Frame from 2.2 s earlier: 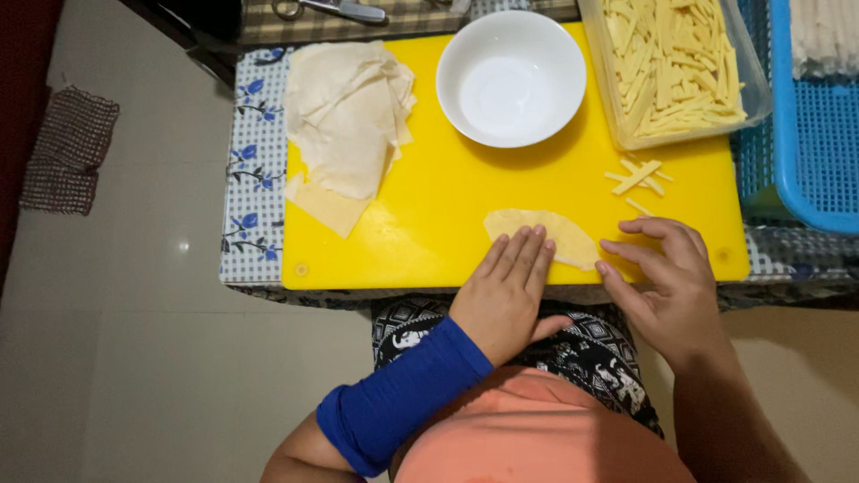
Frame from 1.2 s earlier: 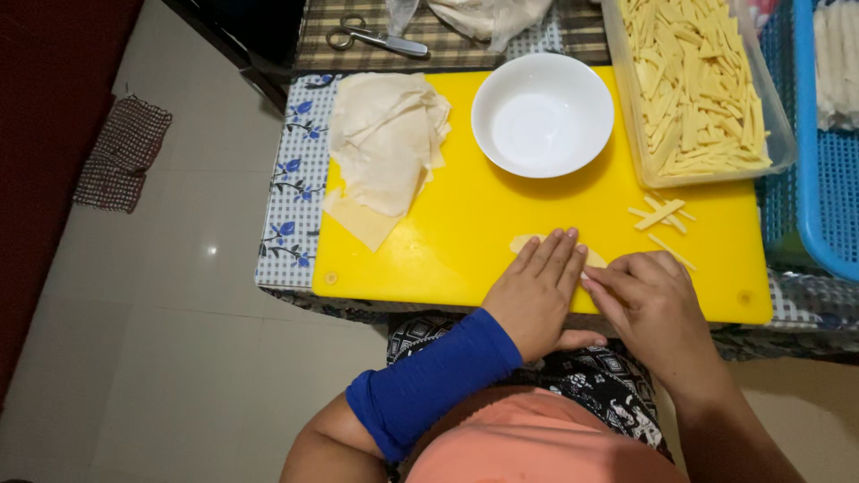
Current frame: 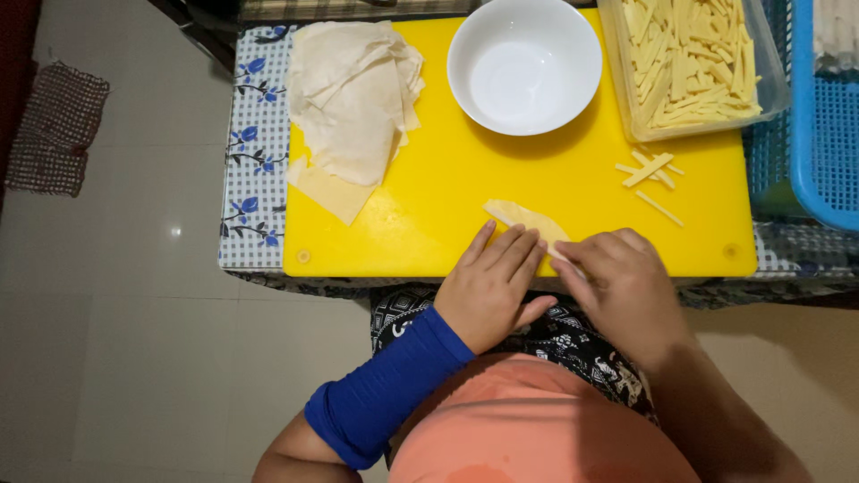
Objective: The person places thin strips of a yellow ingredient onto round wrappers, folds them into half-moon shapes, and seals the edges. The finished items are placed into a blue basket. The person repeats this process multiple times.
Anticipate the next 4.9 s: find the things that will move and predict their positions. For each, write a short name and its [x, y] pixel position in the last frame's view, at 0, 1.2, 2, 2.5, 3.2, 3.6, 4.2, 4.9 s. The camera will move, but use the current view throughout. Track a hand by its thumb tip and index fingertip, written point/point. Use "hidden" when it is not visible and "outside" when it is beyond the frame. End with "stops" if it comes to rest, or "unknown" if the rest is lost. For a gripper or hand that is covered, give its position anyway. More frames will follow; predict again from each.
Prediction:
thin pale pastry wrapper: [532, 228] [531, 227] [541, 233] [550, 237] [566, 220] [564, 211] [568, 209] [581, 226]
left hand: [550, 303]/[539, 241] [552, 291]/[544, 236] [550, 286]/[541, 239] [565, 298]/[555, 232] [597, 304]/[585, 197] [609, 297]/[595, 176] [568, 238]/[582, 147] [578, 240]/[587, 223]
right hand: [557, 266]/[561, 249] [546, 280]/[525, 209] [583, 316]/[572, 233] [608, 283]/[593, 211] [653, 265]/[620, 209] [649, 248]/[624, 214] [572, 231]/[583, 198] [601, 239]/[599, 224]

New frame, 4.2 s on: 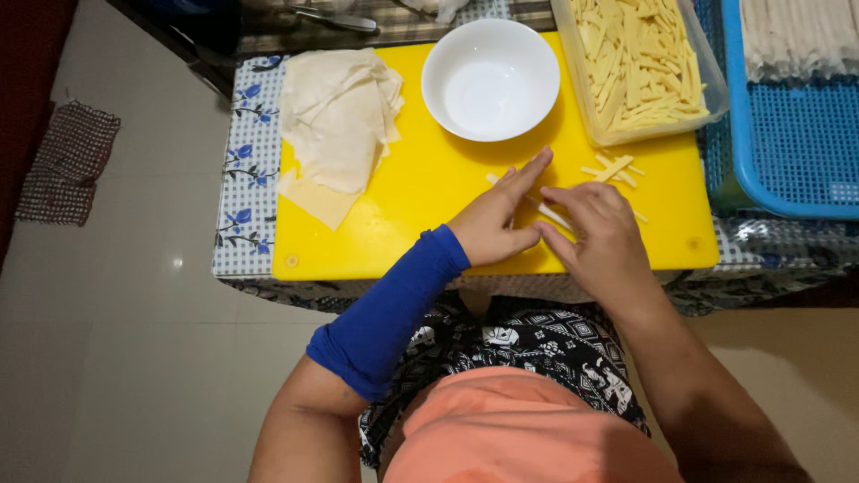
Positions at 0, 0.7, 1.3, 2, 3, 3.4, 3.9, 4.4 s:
thin pale pastry wrapper: [537, 204] [550, 220] [586, 85] hidden hidden hidden hidden hidden
thin pale pastry wrapper: hidden hidden hidden hidden [342, 132] [375, 140] [439, 173] [545, 207]
left hand: [539, 232]/[547, 148] [547, 231]/[554, 215] [517, 212]/[503, 159] [509, 229]/[492, 173] [503, 218]/[501, 185] [397, 160]/[406, 125] [425, 183]/[423, 176] [529, 242]/[531, 231]
right hand: [541, 224]/[548, 192] [570, 232]/[568, 218] [601, 136]/[621, 110] outside [801, 72]/[807, 62] [693, 243]/[697, 231] [624, 266]/[622, 245] [686, 219]/[692, 199]

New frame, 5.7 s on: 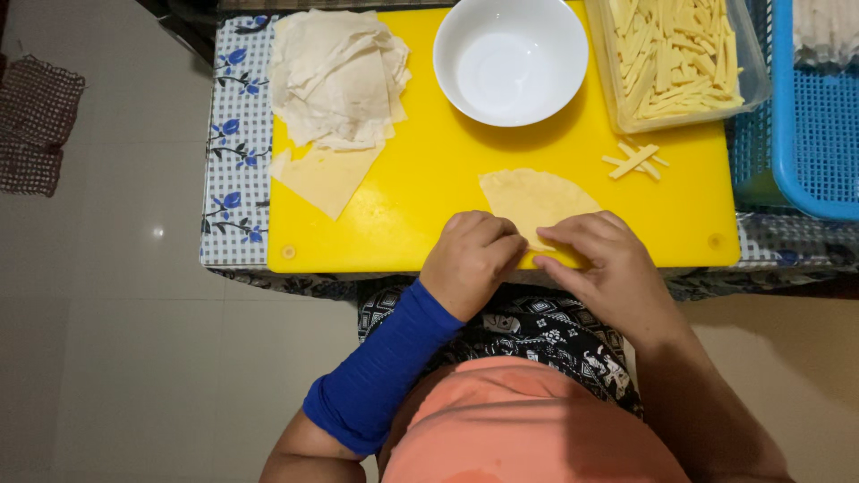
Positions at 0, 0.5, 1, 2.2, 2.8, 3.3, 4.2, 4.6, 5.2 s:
left hand: [519, 260]/[521, 246] [536, 260]/[537, 244] [532, 272]/[536, 259] [539, 263]/[535, 251] [534, 290]/[543, 245] [554, 299]/[545, 241] [598, 283]/[577, 188] [582, 283]/[574, 179] [522, 267]/[524, 222]
right hand: [543, 262]/[546, 234] [552, 265]/[553, 247] [554, 259]/[559, 249] [549, 262]/[552, 246] [542, 273]/[544, 248] [584, 261]/[584, 239] [587, 247]/[591, 230] [565, 243]/[569, 229] [553, 207]/[566, 179]

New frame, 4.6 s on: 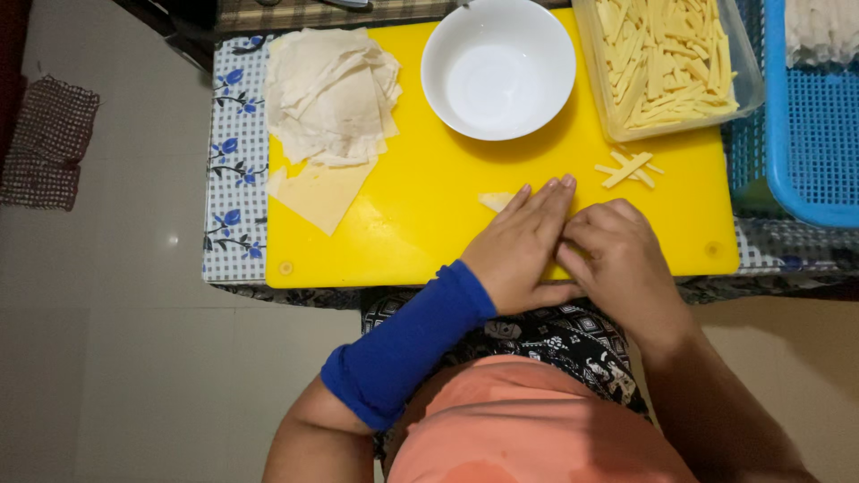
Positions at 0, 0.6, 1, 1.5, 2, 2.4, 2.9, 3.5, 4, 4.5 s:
thin pale pastry wrapper: [517, 211] [523, 225] [525, 229] [518, 218] [520, 226] [526, 224] [547, 216] [571, 214] [559, 189] hidden
left hand: [577, 290]/[567, 185] [516, 274]/[518, 229] [520, 273]/[521, 230] [520, 262]/[520, 229] [511, 258]/[516, 231] [517, 267]/[522, 233] [572, 297]/[568, 194] [597, 268]/[610, 148] [491, 244]/[474, 175] [489, 254]/[469, 182]
right hand: [559, 249]/[563, 236] [544, 215]/[557, 186] [465, 116]/[517, 90] [519, 279]/[517, 207] [553, 343]/[547, 252] [527, 280]/[537, 192] [619, 262]/[601, 201] [633, 212]/[648, 178] [583, 199]/[588, 165] outside

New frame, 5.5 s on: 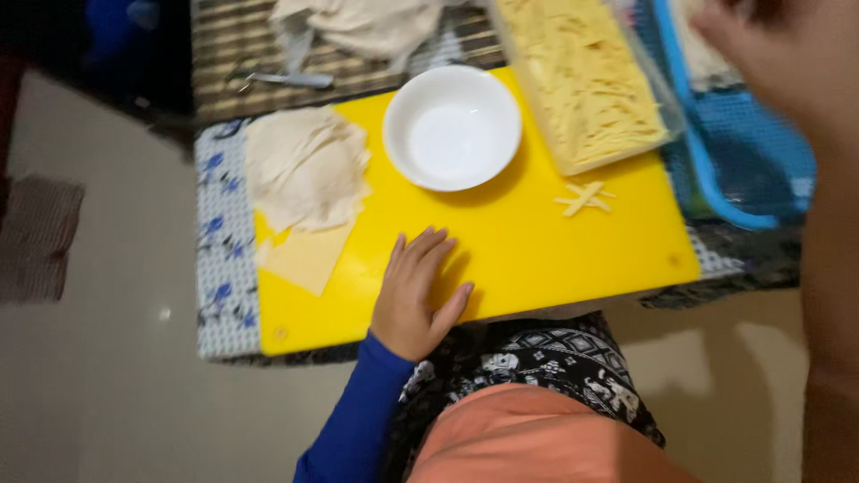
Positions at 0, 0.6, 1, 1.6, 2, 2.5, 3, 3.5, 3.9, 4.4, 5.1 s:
thin pale pastry wrapper: hidden hidden hidden hidden [302, 170] [294, 178] [338, 236] [506, 236] [489, 271] [457, 274] [457, 274]
thin pale pastry wrapper: hidden [308, 159] [298, 123] [297, 175] [283, 189] stops
wide yellow cheese strip: [584, 199] [584, 199] [584, 199] [584, 199] [584, 199] [584, 199] [584, 199] [584, 199] [584, 199] [567, 197] [533, 259]
left hand: [465, 287]/[450, 243] [307, 154]/[302, 149] [281, 112]/[279, 111] [315, 210]/[308, 201] [303, 155]/[296, 140] [290, 160]/[280, 156] [342, 204]/[341, 191] [467, 230]/[459, 223] [447, 261]/[446, 251] [394, 256]/[408, 236] [527, 256]/[527, 239]
right hand: [692, 20]/[709, 15] [578, 236]/[575, 227] [585, 237]/[581, 228] [583, 235]/[581, 227] [586, 235]/[582, 228] [586, 232]/[585, 230] [547, 252]/[548, 219] [556, 236]/[570, 216] [578, 264]/[583, 254] [575, 205]/[568, 187] [550, 257]/[553, 219]

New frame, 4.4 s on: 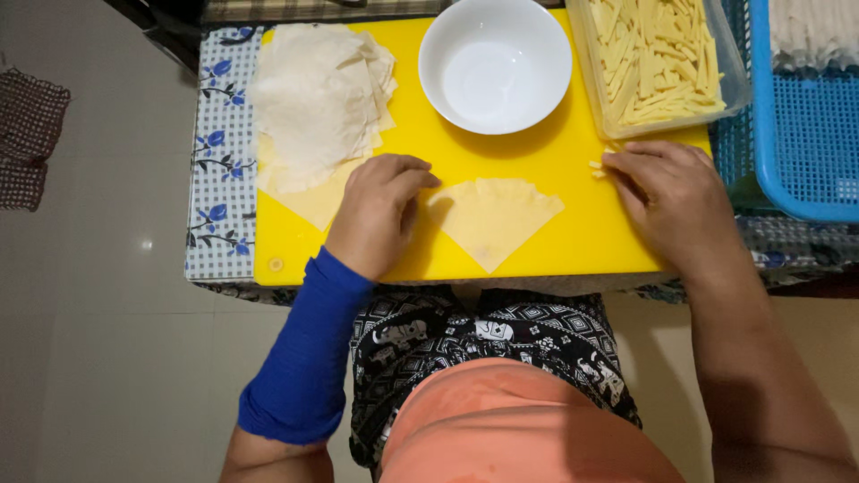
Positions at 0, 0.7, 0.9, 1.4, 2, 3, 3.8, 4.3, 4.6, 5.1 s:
thin pale pastry wrapper: [493, 219] [493, 219] [493, 219] [493, 219] [488, 215] [522, 200] [516, 202] stops
wide yellow cheese strip: [611, 164] [562, 224] [565, 212] [512, 208] [493, 250] hidden hidden hidden hidden hidden
left hand: [412, 199]/[431, 180] [556, 219]/[559, 201] [551, 222]/[557, 204] [503, 218]/[506, 203] [463, 251]/[474, 228] [517, 246]/[518, 236] [512, 259]/[515, 247] [513, 255]/[514, 243] [517, 253]/[512, 241] [517, 252]/[517, 228]
right hand: [616, 176]/[613, 154] [578, 227]/[589, 186] [577, 225]/[587, 189] [647, 195]/[655, 176] [531, 251]/[519, 225] [535, 252]/[539, 229] [537, 246]/[545, 233] [537, 254]/[537, 235] [534, 254]/[535, 235] [532, 249]/[532, 238]

